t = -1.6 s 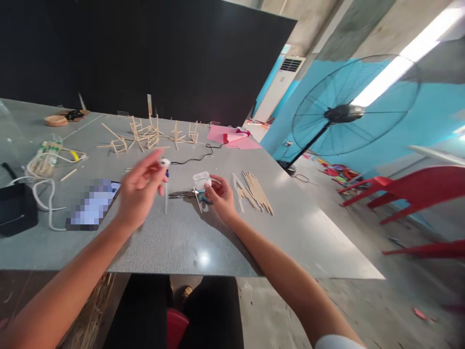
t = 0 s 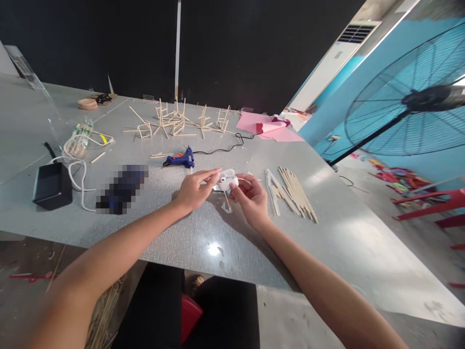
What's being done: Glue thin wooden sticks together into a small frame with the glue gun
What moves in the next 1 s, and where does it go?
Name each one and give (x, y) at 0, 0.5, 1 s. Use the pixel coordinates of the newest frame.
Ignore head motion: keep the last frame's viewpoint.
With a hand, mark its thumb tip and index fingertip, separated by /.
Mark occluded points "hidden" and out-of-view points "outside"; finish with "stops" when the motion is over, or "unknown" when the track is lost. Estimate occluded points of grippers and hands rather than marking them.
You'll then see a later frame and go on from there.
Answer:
white earbud charging case: (228, 180) (232, 180) (248, 168)
left hand: (218, 176)/(222, 170) (212, 182)/(216, 161) (173, 176)/(159, 150)
right hand: (231, 185)/(235, 179) (235, 182)/(239, 177) (252, 170)/(254, 168)

